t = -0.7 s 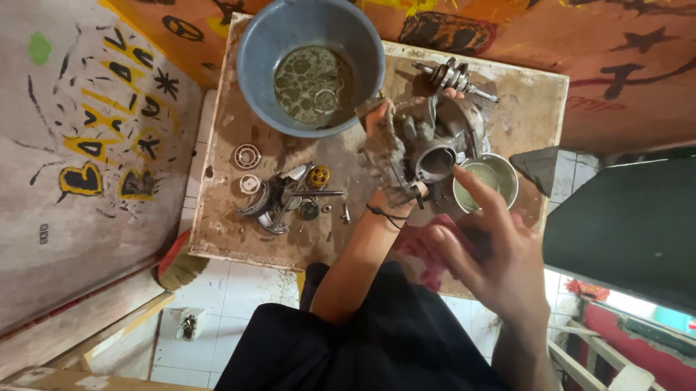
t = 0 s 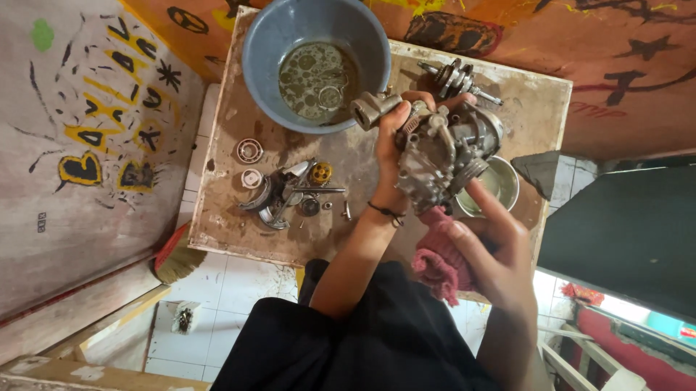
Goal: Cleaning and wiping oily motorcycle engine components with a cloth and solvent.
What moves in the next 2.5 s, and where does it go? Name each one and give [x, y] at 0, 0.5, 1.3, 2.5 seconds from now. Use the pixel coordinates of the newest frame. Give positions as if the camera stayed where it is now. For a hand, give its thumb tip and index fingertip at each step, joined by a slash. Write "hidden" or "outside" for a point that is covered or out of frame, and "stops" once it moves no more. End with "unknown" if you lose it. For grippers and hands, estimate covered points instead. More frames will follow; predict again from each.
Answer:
metal carburetor with intake pipe: [444, 150] [439, 141] [443, 135] [446, 140]
red cloth rag: [442, 261] [532, 195] [505, 185] [493, 137]
left hand: [401, 104]/[428, 112] [401, 103]/[443, 95] [441, 105]/[429, 97] [420, 110]/[424, 106]
right hand: [458, 228]/[471, 181] [596, 184]/[588, 161] [500, 191]/[554, 174] [484, 161]/[494, 164]

